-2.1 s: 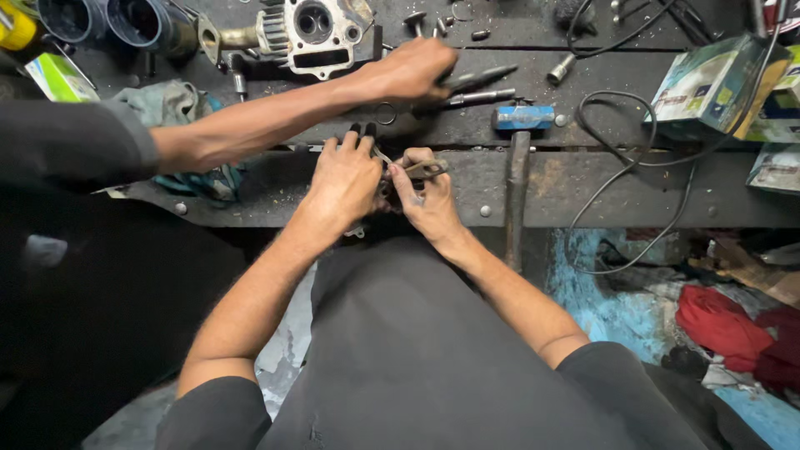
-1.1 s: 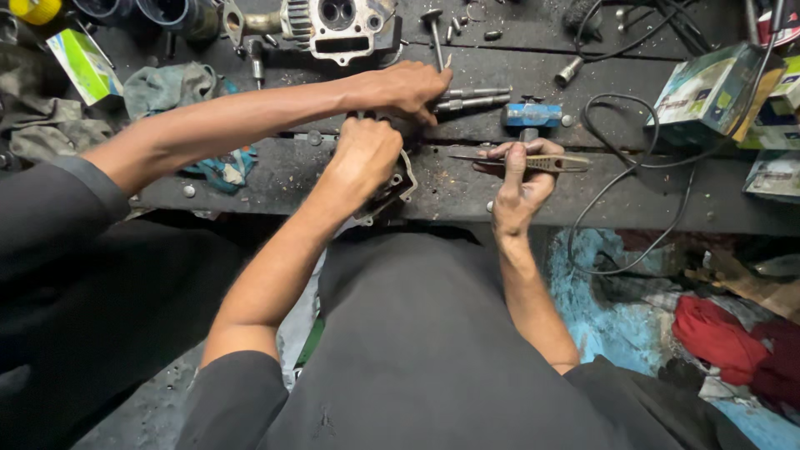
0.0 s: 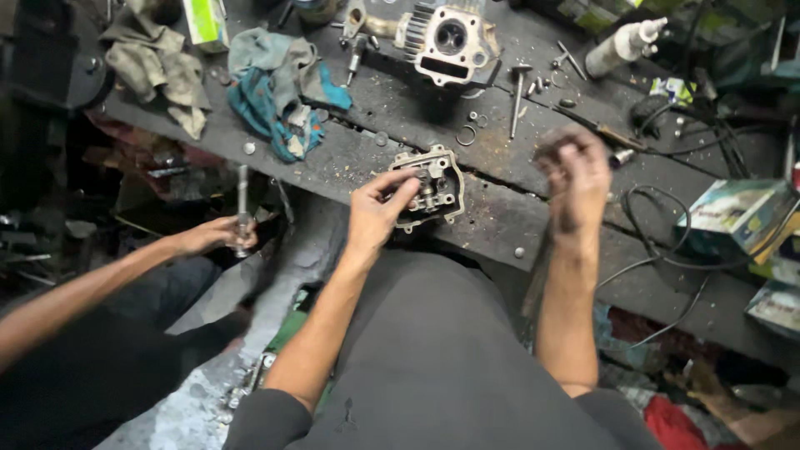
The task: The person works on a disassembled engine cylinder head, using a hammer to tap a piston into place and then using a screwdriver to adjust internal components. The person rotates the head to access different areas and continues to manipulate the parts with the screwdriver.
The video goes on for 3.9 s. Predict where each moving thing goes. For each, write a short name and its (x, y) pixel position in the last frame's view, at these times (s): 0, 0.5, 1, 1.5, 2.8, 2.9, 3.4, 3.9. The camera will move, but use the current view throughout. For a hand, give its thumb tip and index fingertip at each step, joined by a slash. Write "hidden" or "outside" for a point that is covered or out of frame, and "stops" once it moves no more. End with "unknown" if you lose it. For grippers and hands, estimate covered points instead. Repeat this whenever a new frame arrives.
small aluminium cylinder head: (428, 189) (428, 189) (428, 189) (428, 189) (428, 189) (428, 189) (428, 189) (410, 178)
left hand: (415, 185)/(416, 173) (437, 213)/(436, 203) (363, 208)/(355, 193) (240, 91)/(229, 79) (272, 78)/(269, 84) (276, 80)/(272, 88) (370, 194)/(362, 121) (394, 220)/(377, 136)
right hand: (568, 152)/(568, 135) (448, 213)/(449, 198) (440, 176)/(442, 162) (360, 30)/(365, 11) outside outside (498, 154)/(497, 141) (444, 192)/(452, 172)

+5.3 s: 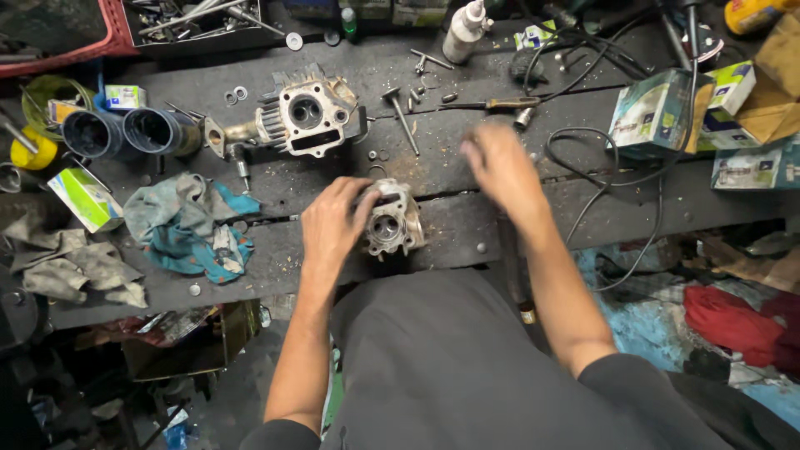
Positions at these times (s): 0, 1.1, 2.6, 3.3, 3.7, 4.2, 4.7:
screwdriver-like tool with tan handle: (492, 105) (477, 231) (481, 222) (469, 222) (477, 223) (474, 218) (468, 218)
left hand: (375, 193)/(367, 183) (405, 211)/(420, 186) (405, 221)/(422, 199) (405, 220)/(417, 201) (414, 222)/(417, 203) (413, 207)/(413, 196) (409, 202)/(408, 202)
right hand: (467, 150)/(472, 135) (450, 228)/(449, 219) (439, 227)/(445, 217) (431, 224)/(441, 212) (440, 214)/(451, 206) (436, 214)/(444, 205) (426, 227)/(433, 219)

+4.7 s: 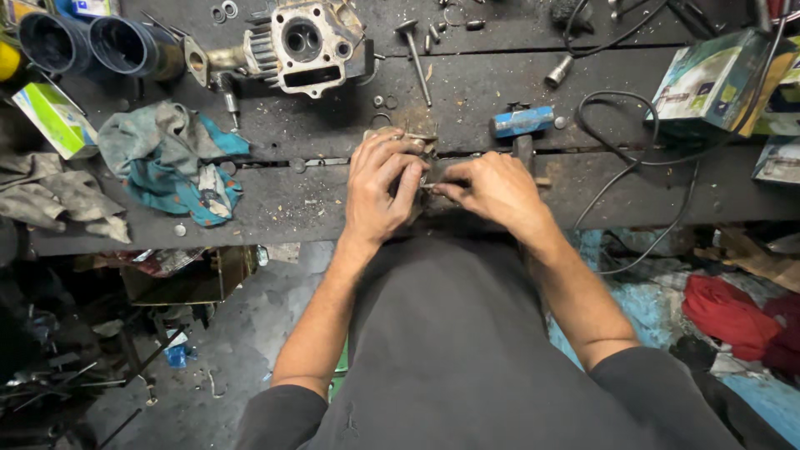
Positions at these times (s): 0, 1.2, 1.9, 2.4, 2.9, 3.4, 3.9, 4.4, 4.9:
left hand: (419, 165)/(418, 164) (393, 174)/(409, 156) (395, 170)/(410, 154) stops
right hand: (436, 192)/(445, 181) (439, 181)/(449, 176) (446, 181)/(449, 170) (442, 174)/(453, 170) (438, 181)/(451, 176) (437, 179)/(446, 172) (437, 170)/(458, 162) (439, 183)/(455, 173) (443, 171)/(461, 162)

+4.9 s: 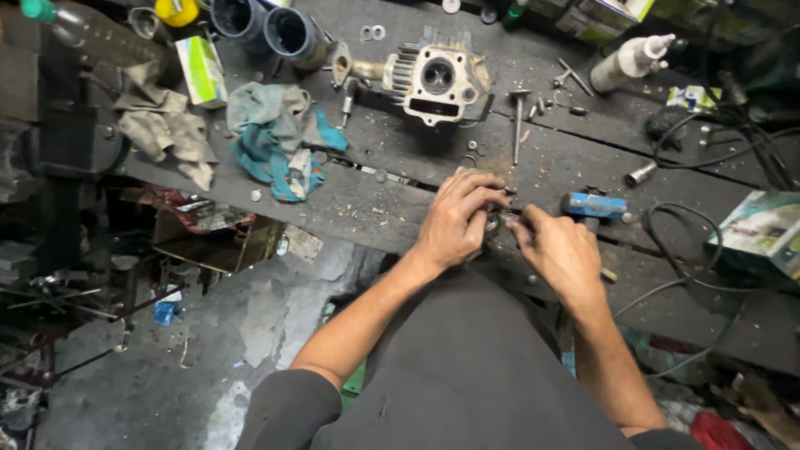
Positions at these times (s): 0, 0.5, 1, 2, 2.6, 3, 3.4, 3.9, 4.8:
small aluminium cylinder head: (479, 212) (481, 217) (478, 215) (447, 205) (440, 210) (440, 208) (438, 205) (438, 207) (445, 205)
screwdriver-like tool with tan handle: (555, 246) (553, 250) (554, 249) (524, 236) (508, 238) (499, 235) (505, 227) (506, 228) (497, 229)
left hand: (481, 209)/(498, 200) (477, 214)/(496, 206) (479, 209)/(499, 196) (445, 177)/(449, 156) (430, 179)/(425, 162) (431, 176)/(426, 162) (428, 175)/(424, 161) (429, 175)/(424, 159) (445, 172)/(443, 153)
right hand: (513, 225)/(529, 222) (505, 232)/(518, 226) (504, 232)/(522, 230) (503, 241)/(510, 224) (482, 245)/(473, 235) (473, 246)/(475, 232) (484, 225)/(480, 214) (477, 236)/(486, 225) (478, 230)/(481, 220)

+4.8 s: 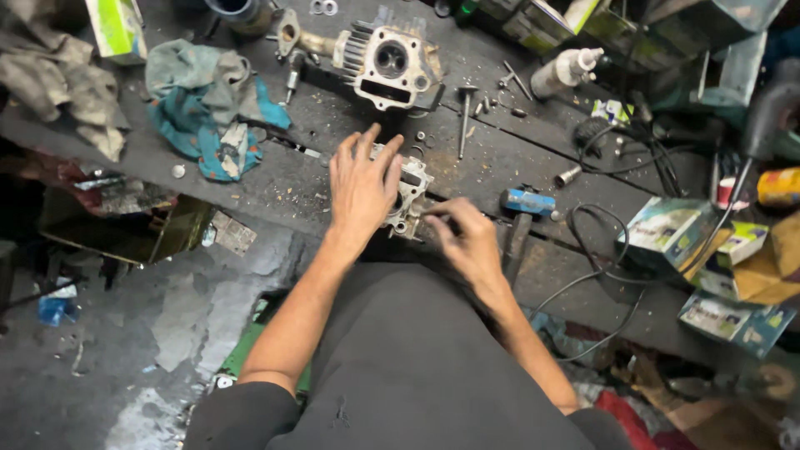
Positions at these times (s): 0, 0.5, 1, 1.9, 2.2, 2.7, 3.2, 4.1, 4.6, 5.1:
small aluminium cylinder head: (398, 194) (395, 198) (392, 200) (396, 199) (395, 198) (395, 198) (399, 196) (442, 195) (460, 205) (461, 196)
screwdriver-like tool with tan handle: (448, 220) (452, 214) (460, 204) (454, 194) (449, 208) (443, 225) (460, 206) (509, 213) (512, 206) (489, 251)
left hand: (399, 160)/(397, 141) (400, 156)/(394, 151) (397, 157)/(392, 152) (394, 156)/(389, 142) (389, 154)/(388, 147) (386, 153)/(387, 146) (391, 156)/(360, 127) (433, 239)/(456, 158) (431, 234)/(493, 180) (475, 243)/(450, 188)
right hand: (429, 220)/(433, 211) (425, 222)/(428, 207) (431, 212)/(434, 201) (438, 192)/(444, 184) (422, 211)/(429, 201) (417, 238)/(424, 225) (440, 197)/(450, 192) (502, 219)/(513, 203) (509, 214)/(519, 203) (481, 257)/(488, 243)

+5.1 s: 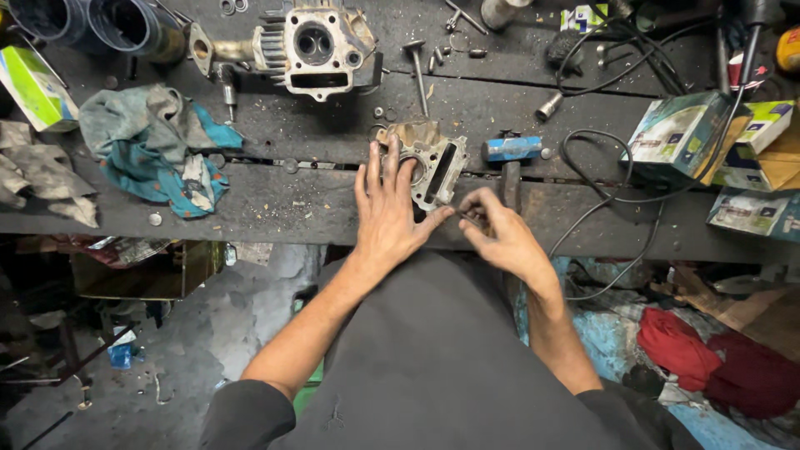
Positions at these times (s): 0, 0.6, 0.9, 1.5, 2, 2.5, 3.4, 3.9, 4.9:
screwdriver-like tool with tan handle: (469, 215) (455, 215) (456, 210) (455, 202) (462, 204) (464, 215) (461, 210) stops
left hand: (450, 212)/(409, 161) (447, 210)/(413, 162) (447, 205)/(412, 164) (445, 199)/(411, 165) (448, 208)/(413, 146) (450, 219)/(420, 139) (448, 210)/(416, 140) (450, 201)/(439, 153) (449, 203)/(425, 142)
right hand: (461, 224)/(466, 207) (455, 218)/(463, 211) (457, 217)/(464, 210) (453, 211)/(463, 208) (458, 212)/(464, 203) (458, 224)/(463, 213) (455, 216)/(465, 213) stops

